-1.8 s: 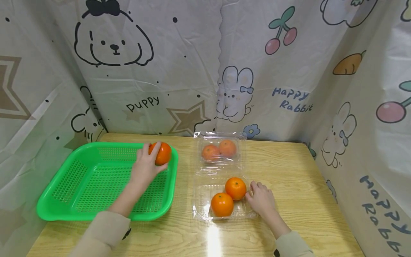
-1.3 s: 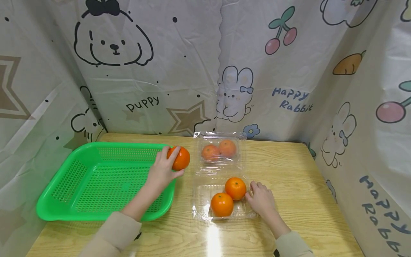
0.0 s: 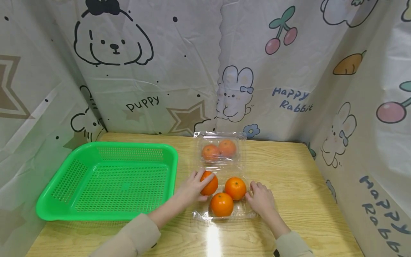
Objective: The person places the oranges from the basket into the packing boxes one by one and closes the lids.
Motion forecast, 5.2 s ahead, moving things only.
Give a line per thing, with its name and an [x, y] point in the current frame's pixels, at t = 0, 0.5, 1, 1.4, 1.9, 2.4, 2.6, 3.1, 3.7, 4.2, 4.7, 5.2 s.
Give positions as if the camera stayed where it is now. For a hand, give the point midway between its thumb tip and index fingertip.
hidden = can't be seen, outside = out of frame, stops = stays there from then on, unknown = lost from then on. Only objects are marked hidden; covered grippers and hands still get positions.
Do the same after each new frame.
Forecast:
left hand: [208, 184] [208, 187] [208, 187] [208, 188] [208, 188] [207, 185] [207, 178] [199, 160] [190, 149] [189, 144] [190, 144] [193, 143]

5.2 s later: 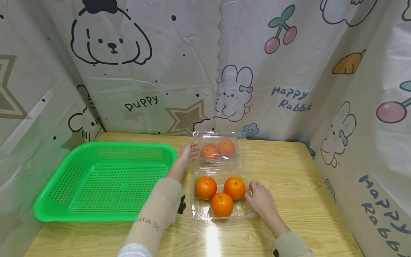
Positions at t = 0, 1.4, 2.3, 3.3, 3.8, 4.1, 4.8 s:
left hand: [192, 142] [198, 137] [198, 148] [202, 162] [203, 168] [203, 171] [204, 180]
right hand: [242, 190] [242, 190] [242, 190] [242, 190] [243, 187] [252, 178] [245, 178]

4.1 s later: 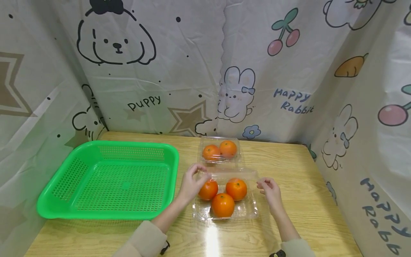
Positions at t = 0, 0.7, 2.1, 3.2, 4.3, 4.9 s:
left hand: [205, 171] [206, 179] [204, 201] [199, 203] [194, 212] [194, 212]
right hand: [253, 179] [246, 178] [244, 198] [248, 201] [247, 209] [248, 210]

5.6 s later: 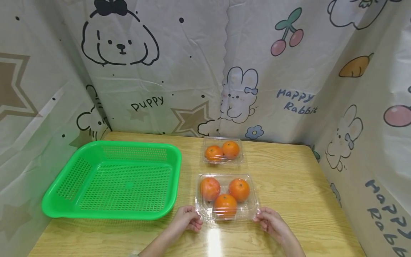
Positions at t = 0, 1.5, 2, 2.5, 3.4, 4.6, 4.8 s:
orange: [210, 188] [210, 188] [210, 188] [210, 186] [210, 179] [210, 176] [210, 176]
clear plastic clamshell box: [226, 197] [226, 197] [226, 197] [226, 195] [225, 187] [224, 184] [224, 183]
left hand: [196, 213] [206, 202] [208, 203] [207, 201] [206, 192] unknown
right hand: [251, 211] [241, 202] [240, 203] [239, 202] [237, 195] unknown

